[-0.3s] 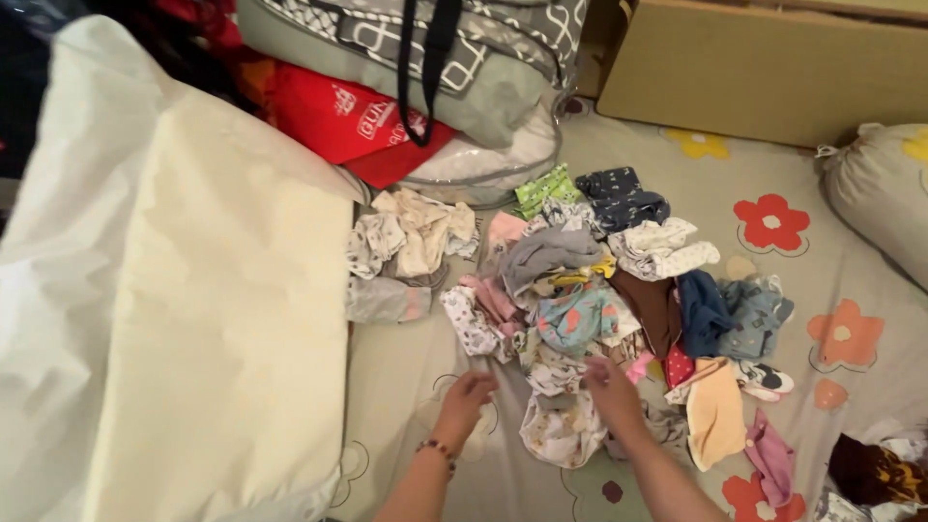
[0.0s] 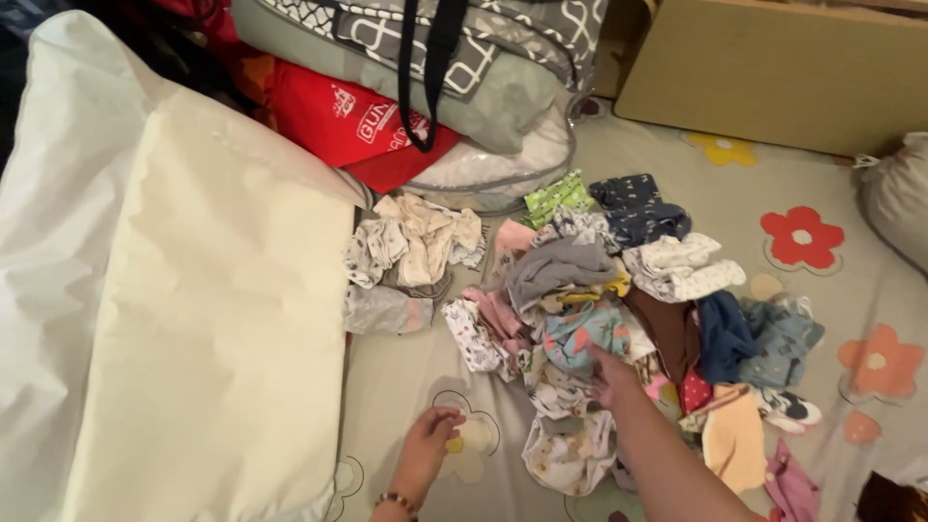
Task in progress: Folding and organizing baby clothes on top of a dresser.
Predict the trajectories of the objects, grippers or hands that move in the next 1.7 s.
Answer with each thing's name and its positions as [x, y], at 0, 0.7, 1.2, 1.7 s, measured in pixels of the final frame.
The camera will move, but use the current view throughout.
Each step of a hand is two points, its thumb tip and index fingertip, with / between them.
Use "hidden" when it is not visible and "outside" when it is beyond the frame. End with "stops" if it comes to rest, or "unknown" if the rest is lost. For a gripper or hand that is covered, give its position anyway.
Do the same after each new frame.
mint green baby garment with coral print: [584, 335] [259, 502] outside outside
left hand: [450, 420]/[459, 414] outside/[230, 494] outside outside
right hand: [591, 345]/[595, 362] outside/[305, 517] outside outside

